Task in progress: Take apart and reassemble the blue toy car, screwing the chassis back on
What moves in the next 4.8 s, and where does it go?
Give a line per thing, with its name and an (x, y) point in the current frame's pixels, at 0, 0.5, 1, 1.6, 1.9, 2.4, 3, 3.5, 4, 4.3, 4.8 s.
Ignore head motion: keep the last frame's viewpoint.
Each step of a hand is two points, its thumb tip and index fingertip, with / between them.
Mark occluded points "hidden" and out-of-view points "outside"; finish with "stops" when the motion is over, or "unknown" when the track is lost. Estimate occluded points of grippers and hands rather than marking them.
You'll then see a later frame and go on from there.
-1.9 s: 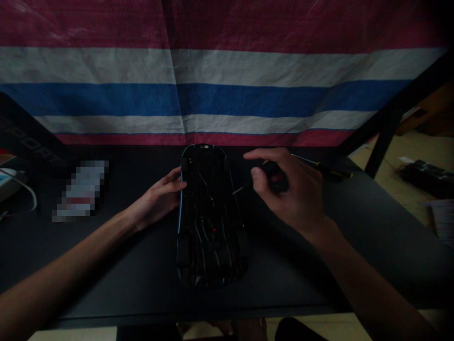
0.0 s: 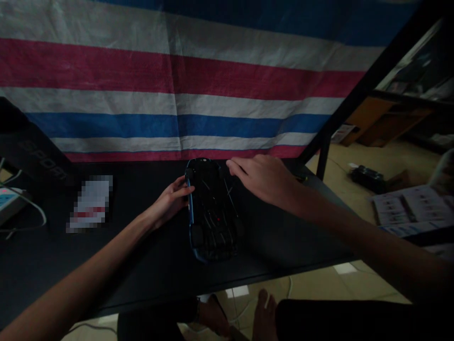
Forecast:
black-handled screwdriver: (233, 178) (238, 161) (263, 175) (264, 187) (261, 187) (210, 187) (203, 187) (206, 161) (208, 170) (207, 172) (200, 171)
left hand: (196, 188)/(197, 177) (205, 181)/(206, 168) (201, 182)/(200, 170) (201, 182)/(199, 171) (202, 182)/(199, 171) (202, 184)/(201, 171) (202, 188)/(202, 172) stops
right hand: (233, 166)/(236, 172) (228, 154)/(233, 171) (257, 174)/(257, 178) (260, 190)/(259, 188) (261, 189)/(256, 186) (210, 192)/(205, 188) (202, 190)/(201, 190) (197, 157)/(200, 165) (199, 168)/(200, 172) (198, 172)/(199, 171) (195, 174)/(192, 172)

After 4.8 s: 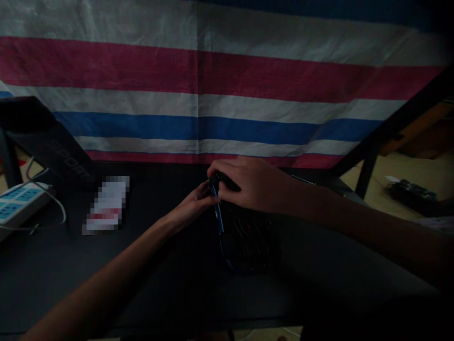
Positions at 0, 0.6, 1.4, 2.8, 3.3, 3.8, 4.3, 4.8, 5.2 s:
black-handled screwdriver: (221, 182) (223, 185) (225, 194) (224, 187) (224, 187) (224, 183) (227, 181) stops
right hand: (217, 186)/(212, 181) (210, 187)/(212, 186) (216, 196)/(210, 196) (217, 188)/(214, 179) (217, 186)/(209, 178) (208, 179)/(214, 174) (219, 173)/(225, 177) (214, 176)/(215, 174) (214, 185)/(214, 180)

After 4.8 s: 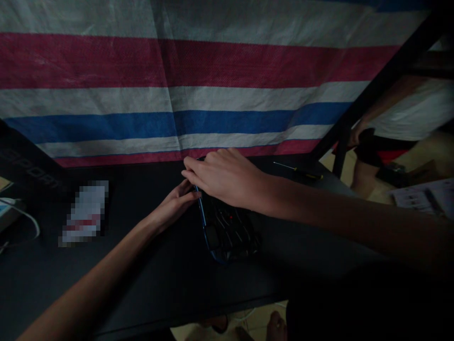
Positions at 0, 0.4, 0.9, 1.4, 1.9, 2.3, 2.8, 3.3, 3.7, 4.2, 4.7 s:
black-handled screwdriver: (200, 177) (200, 178) (200, 179) (198, 189) (209, 170) (245, 193) (252, 202) stops
left hand: (201, 194)/(203, 176) (203, 194)/(205, 182) (202, 195)/(204, 181) (201, 196)/(203, 184) (202, 193)/(197, 173) (198, 190)/(194, 170) (192, 184)/(190, 172) (192, 185)/(191, 178) (192, 187)/(192, 178) stops
right hand: (188, 173)/(191, 171) (188, 182)/(191, 177) (189, 180)/(195, 178) (189, 191)/(185, 181) (200, 157)/(201, 154) (239, 188)/(240, 190) (254, 170)/(250, 174) (252, 184)/(248, 183) (251, 185)/(247, 184) stops

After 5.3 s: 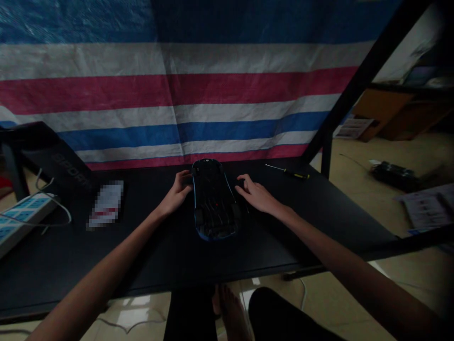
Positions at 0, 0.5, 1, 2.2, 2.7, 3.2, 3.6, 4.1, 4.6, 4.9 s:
right hand: (237, 185)/(236, 181) (265, 208)/(257, 200) (240, 178)/(239, 179) (240, 179)/(238, 181) (240, 180)/(238, 181) (241, 181)/(239, 183) (240, 184)/(238, 183) (239, 184)/(236, 183) (238, 187)/(238, 185) (238, 188)/(238, 185)

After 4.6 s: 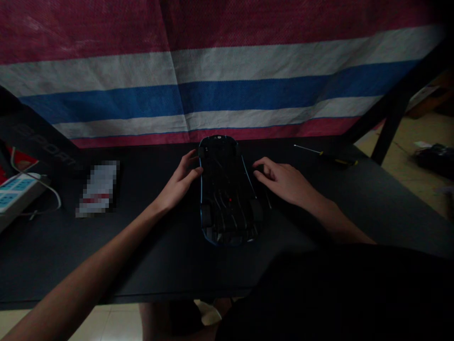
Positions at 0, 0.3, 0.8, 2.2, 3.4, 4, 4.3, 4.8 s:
black-handled screwdriver: (265, 190) (265, 190) (265, 190) (264, 184) (262, 149) (252, 149) (246, 144) (251, 150)
right hand: (255, 173)/(254, 169) (255, 174)/(254, 169) (255, 176)/(254, 170) (256, 174)/(258, 173) (259, 142)/(264, 146) (244, 140)/(249, 141) (241, 141)/(239, 143) (253, 147)/(244, 144)

